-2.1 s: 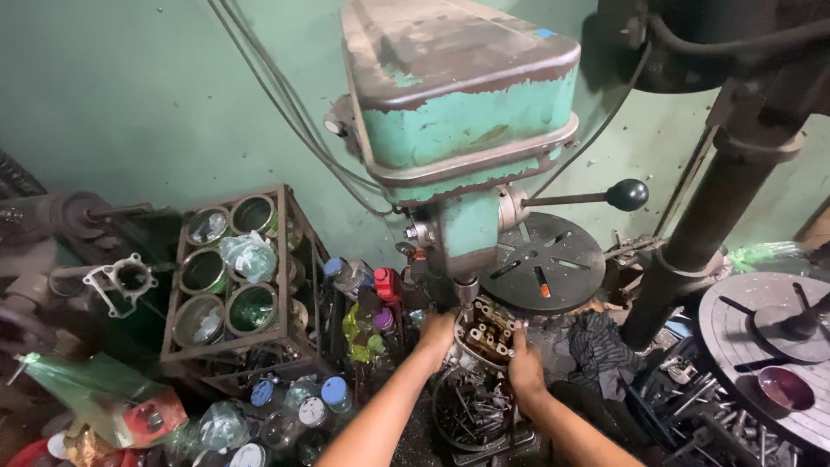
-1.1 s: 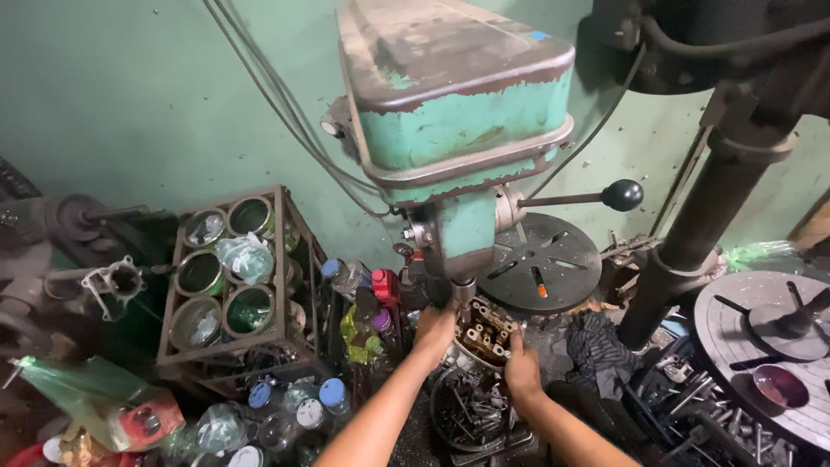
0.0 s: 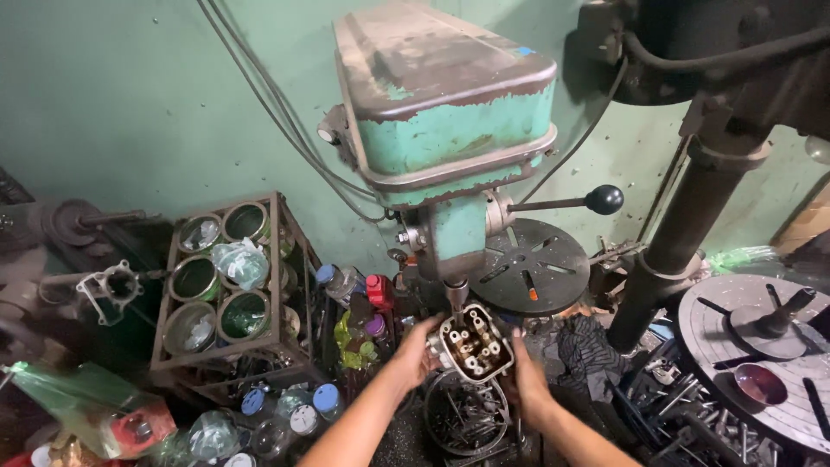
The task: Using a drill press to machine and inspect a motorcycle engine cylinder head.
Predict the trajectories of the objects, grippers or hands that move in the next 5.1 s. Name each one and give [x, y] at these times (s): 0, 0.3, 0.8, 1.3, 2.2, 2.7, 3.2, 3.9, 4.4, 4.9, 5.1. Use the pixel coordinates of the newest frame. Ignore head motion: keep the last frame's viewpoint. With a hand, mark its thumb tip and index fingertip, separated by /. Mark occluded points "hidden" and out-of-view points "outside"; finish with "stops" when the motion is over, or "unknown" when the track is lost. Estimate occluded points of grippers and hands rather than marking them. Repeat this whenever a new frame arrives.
right hand: [520, 332]/[506, 359] [497, 336]/[496, 350] [494, 336]/[495, 345] [493, 334]/[493, 357] [494, 333]/[494, 345] [495, 336]/[495, 337] [494, 336]/[496, 346] [495, 334]/[496, 338] [495, 338]/[497, 344] [493, 335]/[497, 356] [494, 334]/[497, 353]

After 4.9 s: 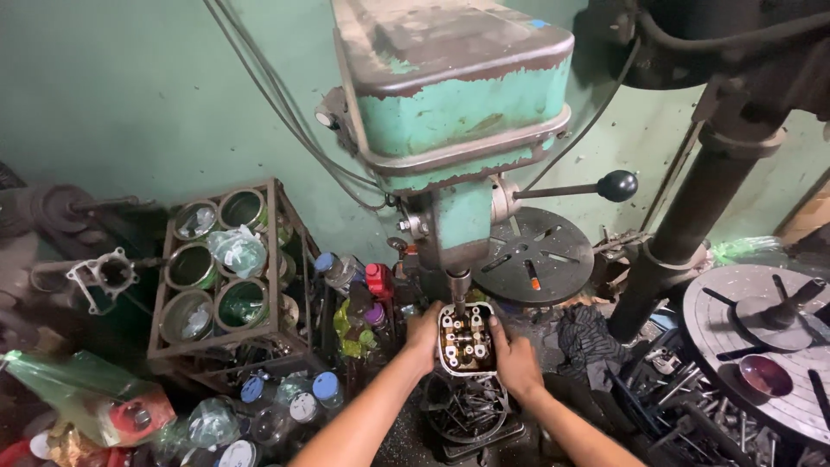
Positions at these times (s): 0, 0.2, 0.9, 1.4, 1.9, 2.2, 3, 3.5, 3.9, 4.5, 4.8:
left hand: [437, 305]/[443, 320] [439, 305]/[440, 320] [438, 305]/[437, 319] [437, 304]/[441, 320] [436, 306]/[438, 322] [436, 306]/[437, 320] [448, 298]/[454, 324] [442, 302]/[460, 316] stops

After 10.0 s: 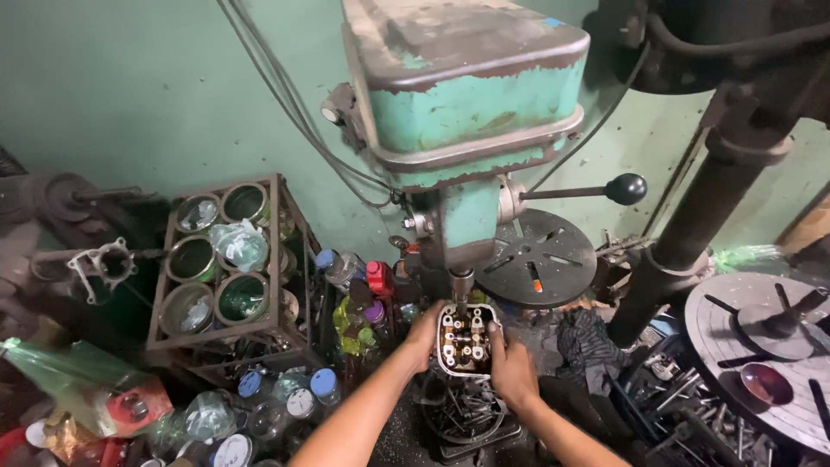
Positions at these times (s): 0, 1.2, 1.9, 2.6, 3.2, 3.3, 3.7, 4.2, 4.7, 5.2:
right hand: [494, 328]/[498, 334] [500, 332]/[501, 337] [512, 324]/[500, 339] [508, 324]/[500, 343] stops

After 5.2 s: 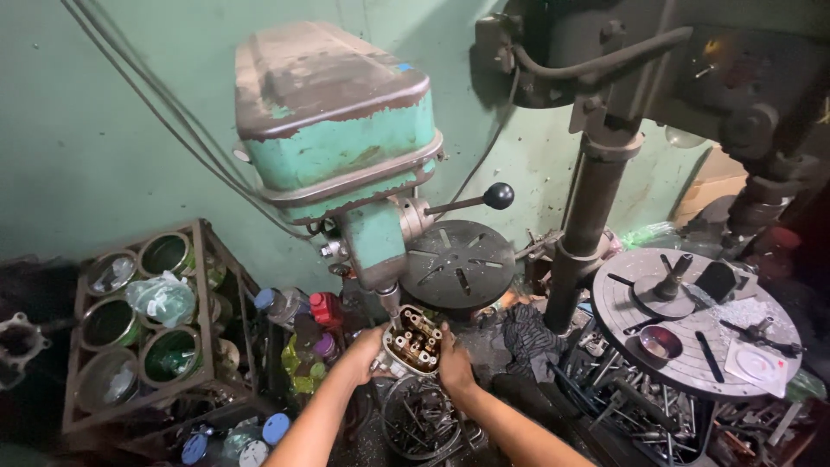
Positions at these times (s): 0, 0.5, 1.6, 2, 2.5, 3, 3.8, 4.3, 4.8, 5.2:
left hand: [393, 324]/[402, 344] [391, 327]/[402, 344] [394, 327]/[395, 346] [392, 331]/[392, 345] [393, 329]/[391, 345] [388, 333]/[390, 346] [368, 309]/[366, 322] [628, 360]/[631, 341] [658, 362]/[665, 347] [648, 335]/[658, 300]

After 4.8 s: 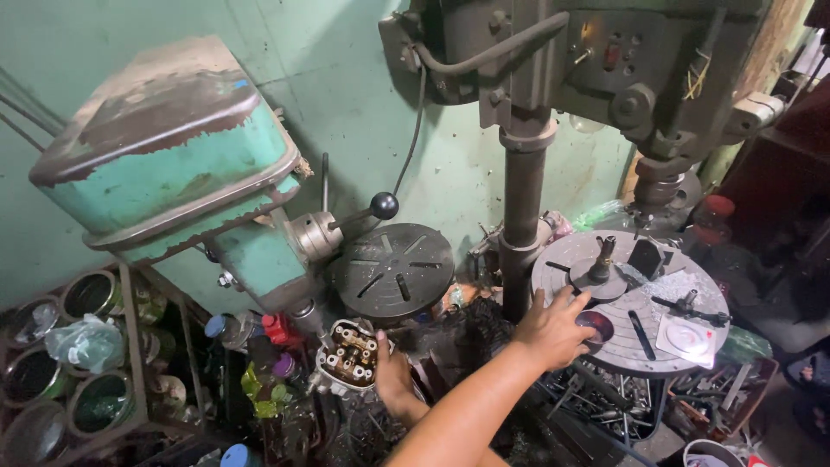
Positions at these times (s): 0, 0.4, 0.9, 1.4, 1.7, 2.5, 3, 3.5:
left hand: [582, 346]/[589, 329] [552, 326]/[559, 289] [278, 383]/[300, 378] [309, 385]/[339, 365] [310, 386]/[332, 402] [324, 334]/[330, 345] [330, 338]/[326, 352] [326, 338]/[318, 350]
right hand: [383, 336]/[381, 366] [379, 336]/[379, 363] [380, 335]/[378, 348] [380, 333]/[382, 356] [380, 332]/[383, 358] [383, 334]/[388, 350] [383, 340]/[385, 363] [382, 336]/[385, 369]

